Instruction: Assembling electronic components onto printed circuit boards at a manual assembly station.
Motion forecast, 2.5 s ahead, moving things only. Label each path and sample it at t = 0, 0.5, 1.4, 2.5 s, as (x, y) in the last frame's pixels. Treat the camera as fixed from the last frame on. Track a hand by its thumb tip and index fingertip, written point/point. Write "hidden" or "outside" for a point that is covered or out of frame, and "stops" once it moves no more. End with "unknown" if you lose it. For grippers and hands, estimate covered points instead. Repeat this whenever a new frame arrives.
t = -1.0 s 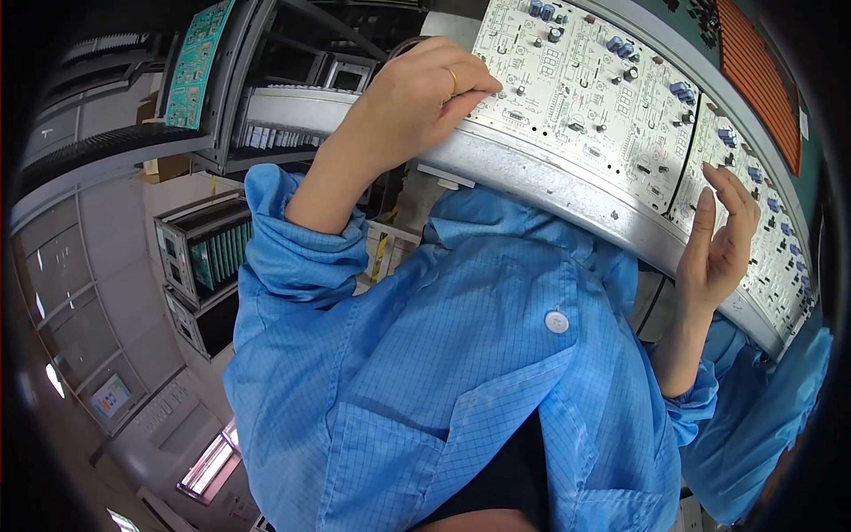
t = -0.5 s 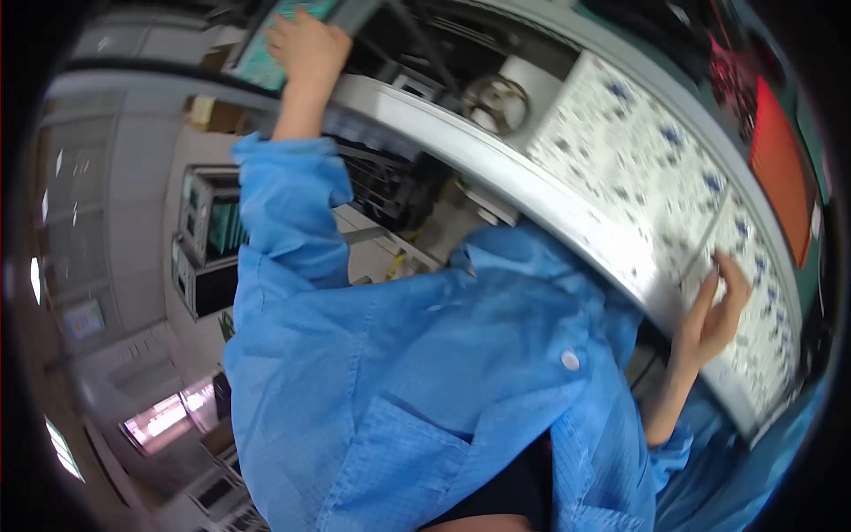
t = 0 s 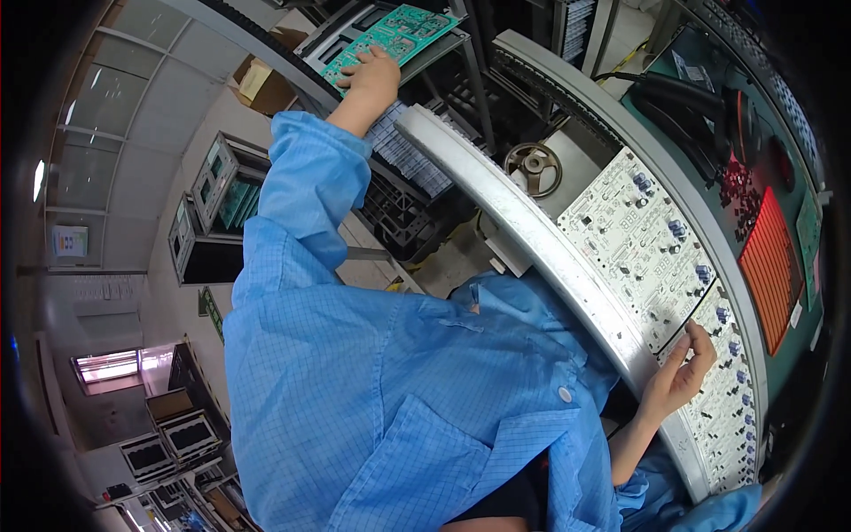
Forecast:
circuit board panel with white top and green underside: (392, 44) (414, 58) (492, 124) (517, 126)
left hand: (381, 76)/(370, 46) (406, 100)/(396, 56) (331, 135)/(403, 96) (459, 73)/(465, 75)
right hand: (686, 340)/(693, 324) (690, 339)/(696, 321) (563, 214)/(576, 182) (666, 312)/(700, 287)

